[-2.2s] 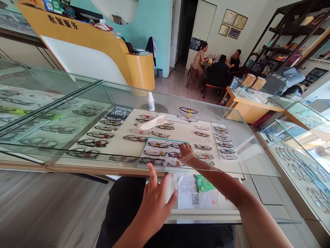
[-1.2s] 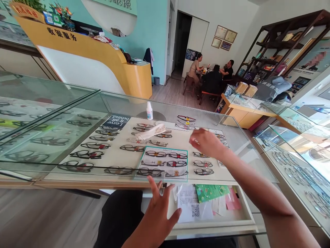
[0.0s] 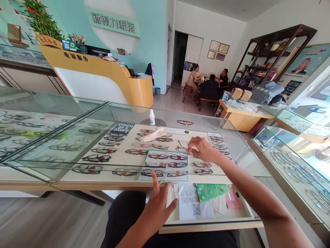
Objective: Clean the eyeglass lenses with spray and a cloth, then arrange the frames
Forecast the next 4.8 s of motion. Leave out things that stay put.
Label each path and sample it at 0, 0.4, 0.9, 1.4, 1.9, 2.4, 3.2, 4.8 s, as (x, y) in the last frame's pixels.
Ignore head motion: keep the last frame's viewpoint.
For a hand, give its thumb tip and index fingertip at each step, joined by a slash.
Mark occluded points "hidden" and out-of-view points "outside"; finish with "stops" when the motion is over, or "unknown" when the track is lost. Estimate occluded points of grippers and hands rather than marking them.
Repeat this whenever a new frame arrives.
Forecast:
thin light-rimmed eyeglasses: (185, 147) (191, 202) (184, 164) (180, 145) (177, 149) stops
dark eyeglasses with yellow tag: (185, 123) (185, 123) (185, 123) (185, 123) (185, 123) (185, 123) (185, 123) (187, 174)
left hand: (174, 197)/(174, 186) (173, 198)/(173, 187) (169, 196)/(169, 185) (170, 199)/(171, 183) (172, 208)/(171, 185) (172, 207)/(171, 187) (172, 207)/(171, 187) (172, 195)/(172, 183)
right hand: (192, 149)/(189, 153) (199, 201)/(199, 205) (189, 162)/(186, 163) (184, 147)/(183, 147) (180, 149)/(180, 150) (178, 145)/(180, 146) (175, 152)/(176, 154) (204, 176)/(186, 178)

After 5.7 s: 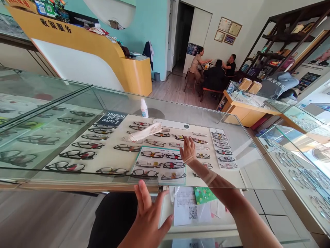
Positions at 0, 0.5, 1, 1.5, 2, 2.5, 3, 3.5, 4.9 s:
dark eyeglasses with yellow tag: (181, 138) (179, 131) stops
white drawer with papers and green card: (202, 209) (202, 209) (202, 209) (202, 209) (201, 215) (205, 205) (204, 202) (197, 202) hidden
right hand: (181, 147)/(183, 138) (177, 134)/(178, 132) (172, 136)/(172, 135) (157, 168)/(158, 163) outside/(185, 228) (206, 206)/(219, 181) (203, 177)/(208, 161) (194, 178)/(198, 159) (198, 183)/(203, 162)

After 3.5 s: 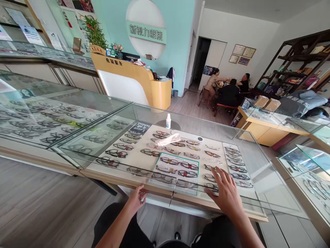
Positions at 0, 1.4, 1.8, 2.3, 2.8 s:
white drawer with pink papers: (144, 196) (144, 196) (144, 196) (127, 191) (115, 195)
right hand: (207, 186)/(211, 168) (211, 192)/(216, 172) (213, 190)/(219, 171) (215, 189)/(222, 173) (166, 203)/(159, 203)

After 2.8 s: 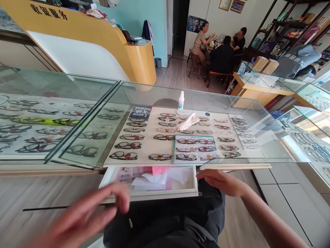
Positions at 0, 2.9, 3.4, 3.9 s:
right hand: (207, 178)/(198, 179) (190, 171)/(187, 169) (190, 171)/(187, 168) (187, 165)/(185, 163)

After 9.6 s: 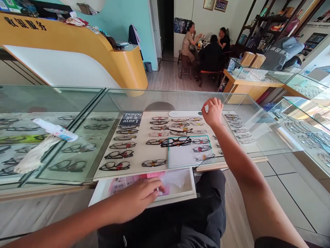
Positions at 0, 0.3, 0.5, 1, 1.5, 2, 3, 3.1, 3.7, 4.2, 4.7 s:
brown-rimmed eyeglasses: hidden hidden hidden hidden hidden (178, 139) (205, 192) (208, 175) (182, 119) (182, 119) (178, 118)
left hand: (159, 195)/(161, 199) (179, 157)/(181, 153) (179, 149)/(180, 144) unknown
right hand: (205, 107)/(204, 107) (206, 107)/(204, 107) (207, 106)/(205, 106) (206, 107)/(203, 107) (205, 107)/(202, 107) (206, 107)/(203, 108) (205, 110)/(203, 111) (206, 110)/(203, 110) (207, 109)/(205, 109) (207, 109)/(205, 110) (186, 167)/(185, 172)

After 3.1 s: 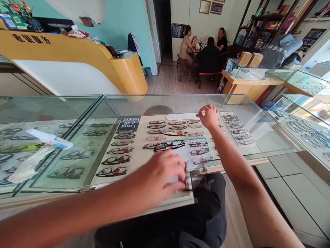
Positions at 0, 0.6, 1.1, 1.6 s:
brown-rimmed eyeglasses: (196, 183) (178, 123) (177, 124) (170, 123)
left hand: (186, 185)/(181, 187) (175, 123)/(172, 124) (173, 123)/(173, 122) (154, 157)/(154, 160)
right hand: (201, 113)/(199, 113) (203, 112)/(201, 112) (203, 112)/(201, 113) (175, 174)/(174, 180)

